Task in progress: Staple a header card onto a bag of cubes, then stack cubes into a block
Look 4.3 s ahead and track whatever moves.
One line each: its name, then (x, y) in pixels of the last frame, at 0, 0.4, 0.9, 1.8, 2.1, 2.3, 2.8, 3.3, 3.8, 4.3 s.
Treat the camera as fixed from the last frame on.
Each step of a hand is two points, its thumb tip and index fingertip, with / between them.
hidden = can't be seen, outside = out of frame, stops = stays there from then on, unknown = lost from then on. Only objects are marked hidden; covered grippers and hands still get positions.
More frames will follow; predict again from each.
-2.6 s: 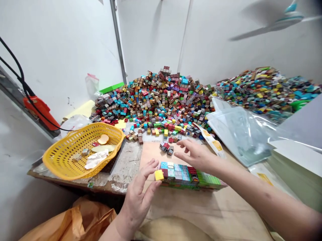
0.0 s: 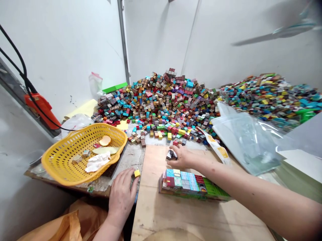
grey and pink cube cluster: (172, 155) (172, 154) (208, 168) (209, 183) stops
brown, red and grey cube cluster: hidden hidden (180, 143) (180, 143) (180, 143) (180, 142) (178, 139) (193, 155) stops
left hand: (137, 179)/(135, 170) (136, 179)/(136, 170) (139, 179)/(133, 166) (206, 212)/(206, 184) (203, 205)/(205, 183) (203, 204)/(204, 182) (202, 200)/(202, 181) (201, 199)/(203, 181) (198, 197)/(203, 182) (197, 196)/(204, 182)
right hand: (169, 163)/(170, 150) (172, 159)/(169, 152) (206, 175)/(196, 158) (219, 193)/(206, 176) (193, 156)/(193, 146) (177, 148)/(184, 137) (176, 142)/(177, 137) (195, 163)/(192, 151) (196, 160)/(195, 156) (195, 162)/(198, 155)

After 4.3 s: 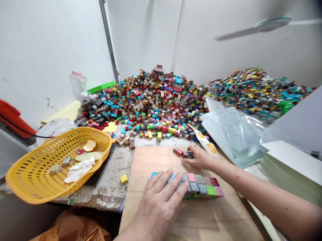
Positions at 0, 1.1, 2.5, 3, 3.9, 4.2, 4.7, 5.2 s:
yellow cube: (124, 179) (124, 179) (124, 179) (124, 179) (124, 179) (124, 179) (190, 232) (227, 203)
brown, red and grey cube cluster: (183, 153) (182, 151) (180, 150) (209, 159) (219, 187) stops
left hand: (182, 199)/(189, 183) (181, 197)/(189, 184) (181, 197)/(189, 184) (179, 196)/(189, 184) (158, 198)/(167, 183) (123, 184)/(124, 173) (181, 236)/(186, 222) (204, 211)/(211, 180)
right hand: (184, 160)/(187, 153) (182, 159)/(178, 146) (179, 154)/(181, 150) (213, 170)/(203, 158) (224, 197)/(216, 170) unknown

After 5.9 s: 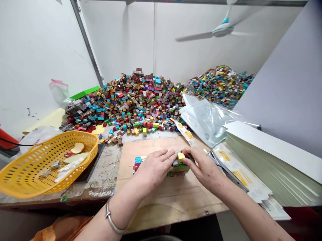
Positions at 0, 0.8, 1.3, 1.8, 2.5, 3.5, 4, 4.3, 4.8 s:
left hand: (173, 167)/(179, 155) (171, 166)/(178, 155) (170, 166)/(181, 159) (169, 167)/(182, 158) (169, 167)/(182, 158) (166, 170)/(187, 162) stops
right hand: (185, 157)/(182, 157) (188, 157)/(183, 155) (185, 159)/(182, 158) (184, 161)/(180, 155) (176, 164)/(172, 153) (184, 150)/(178, 143) (194, 143)/(185, 142) (190, 144)/(181, 143) (206, 148)/(189, 145)

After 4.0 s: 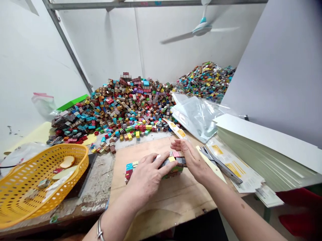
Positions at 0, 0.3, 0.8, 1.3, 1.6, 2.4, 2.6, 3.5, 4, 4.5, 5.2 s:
left hand: (159, 172)/(178, 162) (158, 172)/(179, 162) (156, 171)/(179, 162) (157, 172)/(179, 160) (157, 171)/(176, 158) (168, 173)/(173, 157) (169, 172)/(173, 157) (179, 167)/(171, 148) (108, 185)/(114, 168) (118, 181)/(122, 166) (144, 181)/(142, 156)
right hand: (183, 142)/(175, 142) (179, 143)/(172, 143) (195, 145)/(179, 144) (181, 163)/(177, 149) (180, 166)/(177, 154) (177, 171)/(177, 145) (177, 167)/(174, 148) (186, 179)/(193, 152) unknown

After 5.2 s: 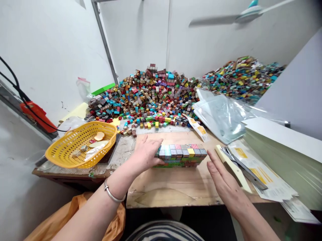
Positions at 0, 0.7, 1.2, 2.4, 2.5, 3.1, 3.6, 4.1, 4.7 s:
left hand: (164, 162)/(164, 141) (171, 159)/(167, 151) (191, 160)/(181, 148) (188, 168)/(183, 142) (188, 169)/(182, 142) (150, 148)/(144, 139) (153, 150)/(148, 141) (125, 163)/(125, 157) (128, 164)/(128, 156)
right hand: (209, 161)/(208, 150) (209, 169)/(207, 155) (210, 171)/(207, 157) (195, 160)/(195, 144) (193, 160)/(191, 145) unknown

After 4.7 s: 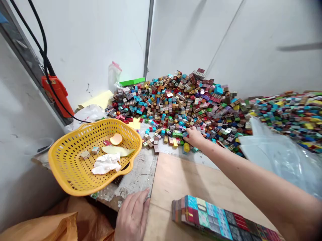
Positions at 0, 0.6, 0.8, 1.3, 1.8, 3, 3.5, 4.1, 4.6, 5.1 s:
blue, green and red cube cluster: hidden hidden hidden (226, 209) (214, 218) (230, 235) (233, 240) (237, 239) stops
red brick-pattern cube piece: hidden (205, 157) (201, 176) (201, 176) (201, 176) (201, 176) (201, 176) (201, 176) (219, 202) outside
left hand: (147, 204)/(149, 192) (147, 206)/(148, 194) (149, 211)/(150, 198) outside/(192, 214) (198, 224)/(205, 195) (205, 222)/(211, 208) outside/(218, 208) (221, 240)/(231, 220) (222, 240)/(230, 217) outside/(234, 221)
right hand: (184, 137)/(186, 133) (198, 144)/(200, 135) (207, 150)/(206, 144) (210, 202)/(216, 205) (203, 218)/(199, 204) (235, 233)/(218, 208) (234, 227)/(220, 204) (222, 182)/(212, 174) unknown

